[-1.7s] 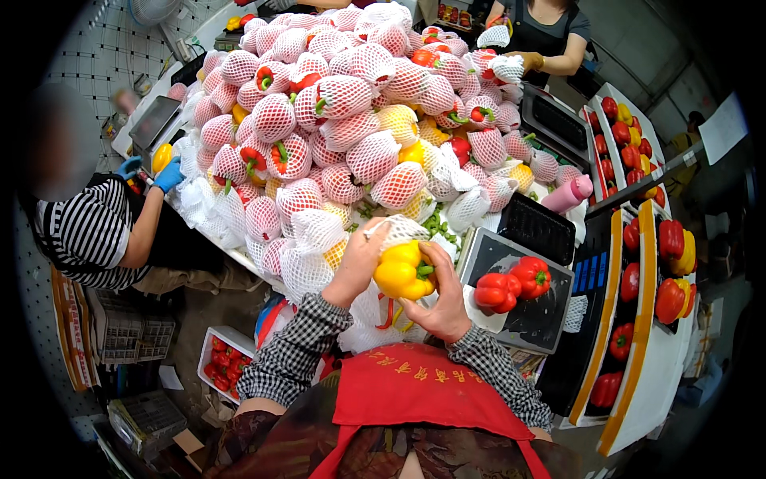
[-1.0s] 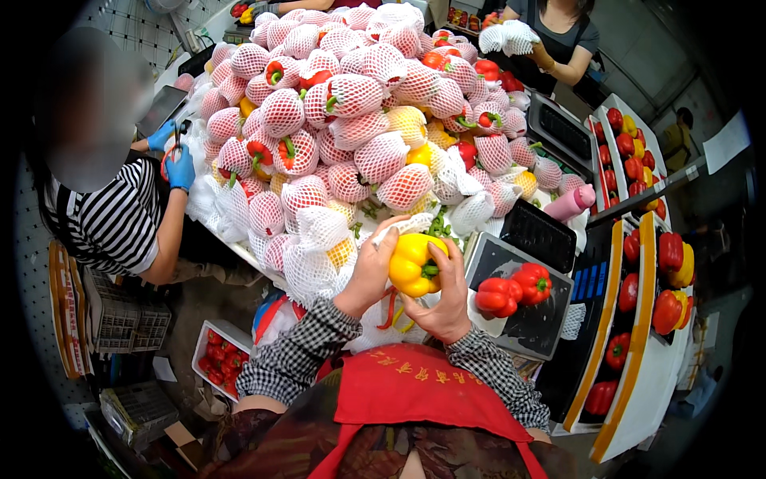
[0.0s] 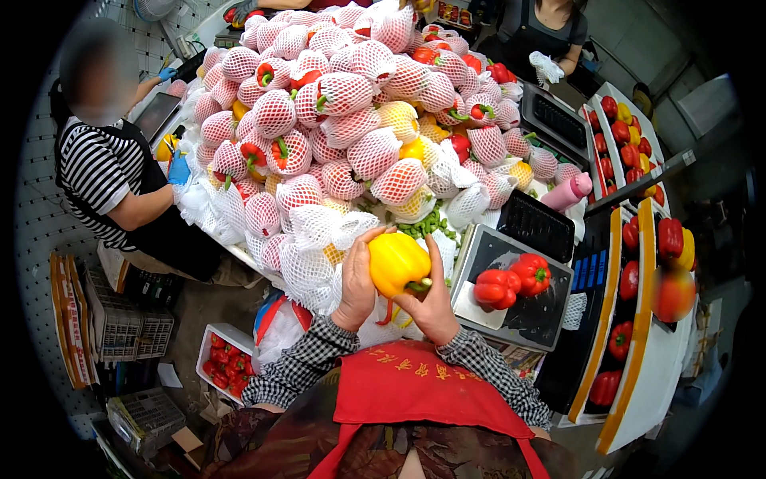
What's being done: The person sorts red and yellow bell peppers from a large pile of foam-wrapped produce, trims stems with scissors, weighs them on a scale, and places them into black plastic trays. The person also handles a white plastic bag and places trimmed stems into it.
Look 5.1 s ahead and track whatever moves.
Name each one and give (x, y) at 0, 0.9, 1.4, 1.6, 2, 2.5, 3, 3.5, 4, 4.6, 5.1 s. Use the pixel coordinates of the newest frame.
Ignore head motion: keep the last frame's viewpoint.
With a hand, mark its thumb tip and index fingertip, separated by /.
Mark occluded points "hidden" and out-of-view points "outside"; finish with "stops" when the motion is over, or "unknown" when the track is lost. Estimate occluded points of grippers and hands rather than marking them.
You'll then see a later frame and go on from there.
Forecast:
yellow bell pepper: (399, 265) (358, 259) (360, 249) (358, 245) (365, 248) (390, 257) (439, 289) (493, 306) (548, 309) stops
red and yellow scissors: (395, 309) (394, 295) (416, 294) (414, 301) (407, 298) (403, 298) (407, 295) (411, 292) stops
bunch of white foam nets: (326, 273) (326, 273) (326, 273) (326, 273) (326, 273) (326, 273) (326, 273) (326, 273) (326, 273) (326, 273) (351, 287)
left hand: (368, 245)/(383, 227) (326, 245)/(355, 240) (333, 239)/(357, 231) (337, 239)/(353, 228) (348, 240)/(357, 233) (393, 272)/(377, 226) (437, 325)/(435, 253) (463, 320)/(482, 282) (390, 262)/(396, 247) (364, 269)/(366, 249) (342, 265)/(330, 231)
right hand: (391, 296)/(425, 240) (391, 302)/(407, 278) (399, 303)/(412, 283) (401, 314)/(411, 287) (392, 313)/(409, 287) (411, 294)/(419, 280) (464, 281)/(454, 262) (481, 322)/(518, 283) (539, 311)/(572, 293) (535, 307)/(559, 284) (375, 337)/(354, 314)

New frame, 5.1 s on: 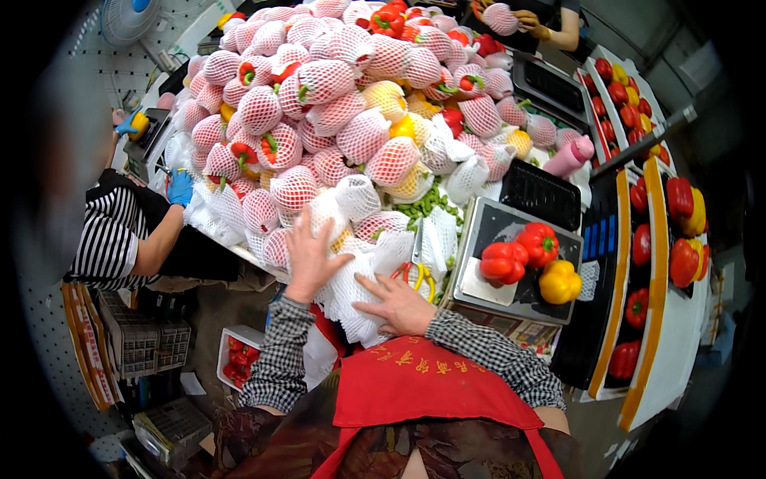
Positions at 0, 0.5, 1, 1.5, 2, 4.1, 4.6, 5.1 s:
red and yellow scissors: (415, 266) (415, 266) (410, 281) (424, 270) (318, 174) (333, 194) stops
bunch of white foam nets: (349, 273) (371, 264) (378, 257) (341, 243) (370, 287) (353, 310) (324, 354) (321, 338)
white plastic bag with blue and red stripe: (321, 341) (321, 341) (321, 341) (321, 341) (321, 341) (321, 341) (294, 326) (289, 323)
left hand: (344, 253)/(328, 219) (372, 296)/(363, 266) (365, 267)/(356, 245) (323, 266)/(312, 246) (374, 307)/(374, 276) (333, 344)/(297, 322) (311, 353)/(291, 347) (284, 326)/(289, 331)
right hand: (384, 322)/(360, 301) (379, 283)/(386, 268) (413, 299)/(417, 283) (413, 293)/(431, 260) (343, 197)/(342, 166) (355, 326)/(346, 280) (312, 338)/(285, 326) (317, 352)/(282, 329)

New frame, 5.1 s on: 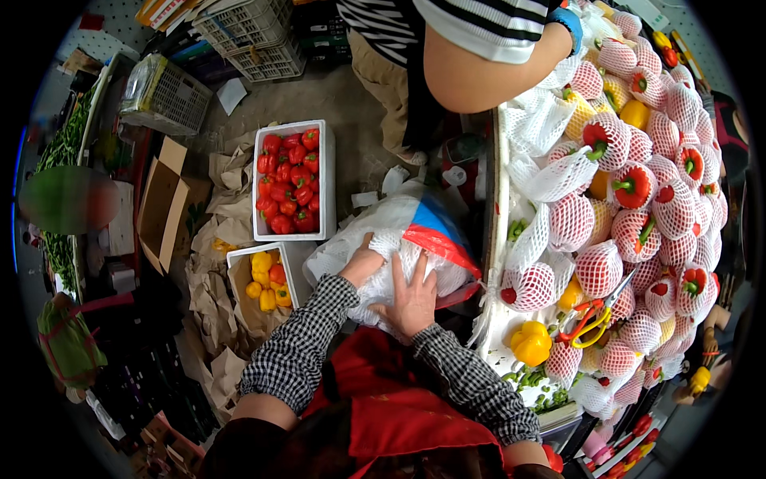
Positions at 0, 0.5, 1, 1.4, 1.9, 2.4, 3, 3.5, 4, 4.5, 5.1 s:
bunch of white foam nets: (383, 273) (378, 276) (368, 277) (364, 264) (359, 300) (369, 312) (380, 314) (371, 318) (376, 311) (382, 304) (367, 282)
white plastic bag with blue and red stripe: (401, 249) (394, 251) (389, 253) (395, 248) (407, 264) (407, 264) (404, 268) (398, 261) (399, 258) (402, 251) (395, 251)
left hand: (391, 239)/(379, 235) (369, 260)/(350, 245) (360, 265)/(356, 256) (343, 229)/(338, 226) (341, 281)/(346, 293) (345, 295)/(346, 300) (347, 316)/(338, 308) (372, 296)/(355, 283) (377, 279)/(368, 272) (384, 264)/(373, 261) (365, 257)/(355, 254)
right hand: (385, 305)/(397, 255) (399, 290)/(398, 252) (377, 284)/(373, 247) (384, 285)/(378, 249) (363, 291)/(367, 264) (369, 298)/(365, 277) (350, 297)/(342, 277) (356, 299)/(346, 270) (354, 271)/(362, 258) (355, 265)/(368, 268) (364, 260)/(366, 246)

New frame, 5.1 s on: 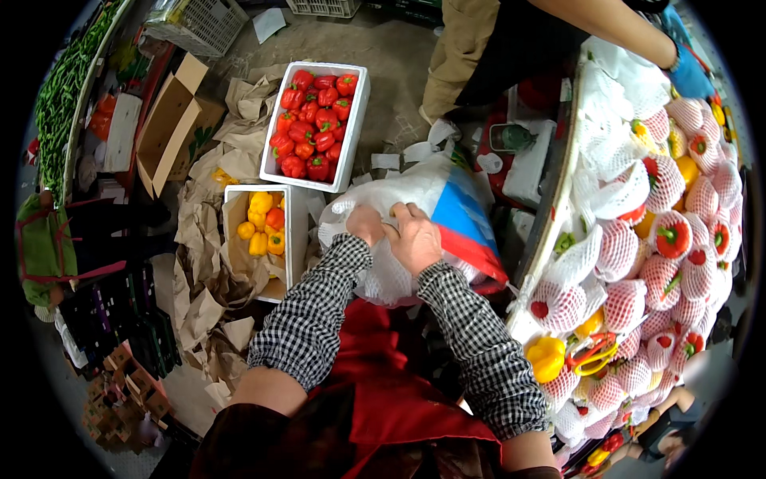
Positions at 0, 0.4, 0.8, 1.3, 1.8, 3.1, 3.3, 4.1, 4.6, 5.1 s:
bunch of white foam nets: (381, 251) (390, 248) (396, 252) (396, 241) (395, 249) (394, 256) (391, 254) (381, 233) (385, 229) hidden
white plastic bag with blue and red stripe: (419, 225) (419, 240) (421, 247) (428, 233) (425, 239) (427, 245) (425, 244) (424, 234) (415, 236) (513, 357)
left hand: (382, 222)/(370, 216) (370, 240)/(354, 211) (402, 286)/(381, 237) (411, 260)/(392, 236) (398, 290)/(389, 251) (398, 295)/(403, 280) (401, 291)/(410, 277) (425, 265)/(428, 253) (414, 283)/(412, 270) (515, 369)/(518, 355)
right hand: (389, 228)/(395, 213) (386, 304)/(384, 288) (404, 298)/(407, 276) (413, 309)/(413, 310) (416, 301)/(414, 299) (413, 302)/(412, 299) (410, 304)/(409, 302) (404, 312)/(404, 311) (461, 384)/(464, 376) (493, 395)/(492, 387)

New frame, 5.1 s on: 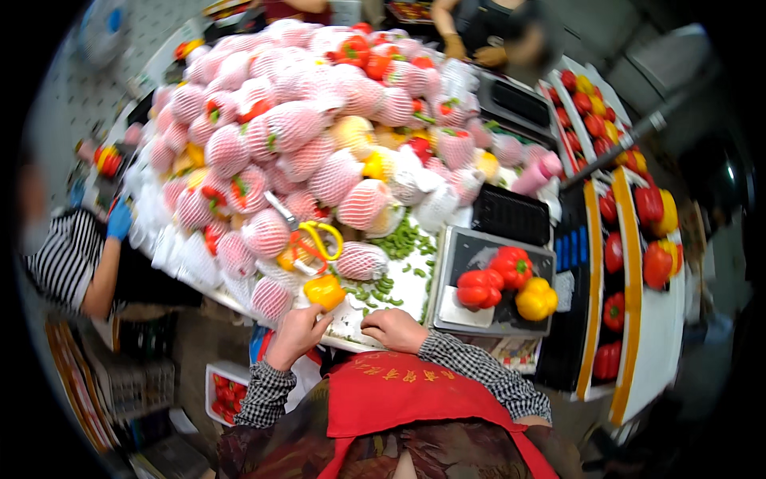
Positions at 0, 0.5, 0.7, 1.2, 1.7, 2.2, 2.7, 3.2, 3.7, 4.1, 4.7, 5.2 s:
black plastic tray: (511, 213) (511, 213) (511, 213) (503, 217) (505, 218) (505, 218) (521, 191) (422, 226) (391, 242) (404, 256) (426, 259) (409, 277)
red bell pepper: (480, 289) (480, 289) (480, 289) (480, 289) (480, 289) (480, 289) (480, 289) (480, 289) (459, 281) (363, 283) (385, 293) (361, 293)
left hand: (331, 323)/(324, 318) (398, 323)/(392, 314) (399, 330)/(393, 321) (389, 325)/(381, 318) (385, 325)/(378, 317) (385, 325)/(378, 317) (394, 280)/(396, 274) (370, 259)/(372, 232) (350, 267)/(344, 242) (334, 280)/(356, 262) (361, 288)/(365, 270) (346, 289)/(353, 274)
right hand: (365, 333)/(365, 328) (471, 313)/(470, 306) (528, 250)/(527, 245) (504, 239)/(499, 236) (505, 239)/(501, 236) (504, 240)/(505, 239) (526, 222)/(527, 218) (503, 289)/(516, 267) (444, 295)/(465, 258) (361, 298)/(377, 246) (389, 317)/(402, 266) (532, 301)/(549, 282)

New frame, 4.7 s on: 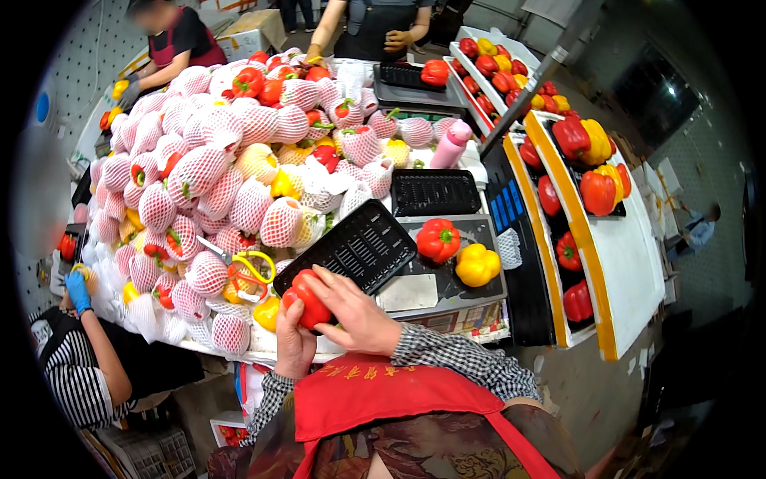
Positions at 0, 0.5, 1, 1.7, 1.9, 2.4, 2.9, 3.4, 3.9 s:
yellow bell pepper: (478, 265) (475, 265) (369, 283) (362, 280) (355, 274) (361, 279) (369, 278) (366, 278) (502, 230)
black plastic tray: (349, 257) (345, 279) (365, 286) (359, 280) (358, 273) (364, 275) (369, 277) (370, 278) (503, 238)
red bell pepper: (308, 299) (302, 306) (330, 313) (327, 308) (327, 304) (326, 302) (332, 299) (325, 294) (441, 229)
red bell pepper: (438, 239) (438, 239) (438, 239) (438, 239) (438, 239) (430, 236) (411, 246) (407, 257) (558, 228)
left hand: (296, 301)/(298, 283) (286, 306)/(292, 291) (320, 314)/(324, 296) (315, 309)/(323, 290) (312, 307)/(321, 286) (311, 303)/(324, 284) (315, 299)/(327, 281) (309, 290)/(323, 277) (408, 213)/(431, 208)
right hand: (325, 321)/(316, 270) (474, 268)/(489, 245) (387, 285)/(385, 255) (365, 301)/(375, 254) (359, 305)/(359, 262) (417, 251)/(433, 216) (407, 269)/(431, 229) (407, 260)/(419, 239) (550, 232)/(559, 211)

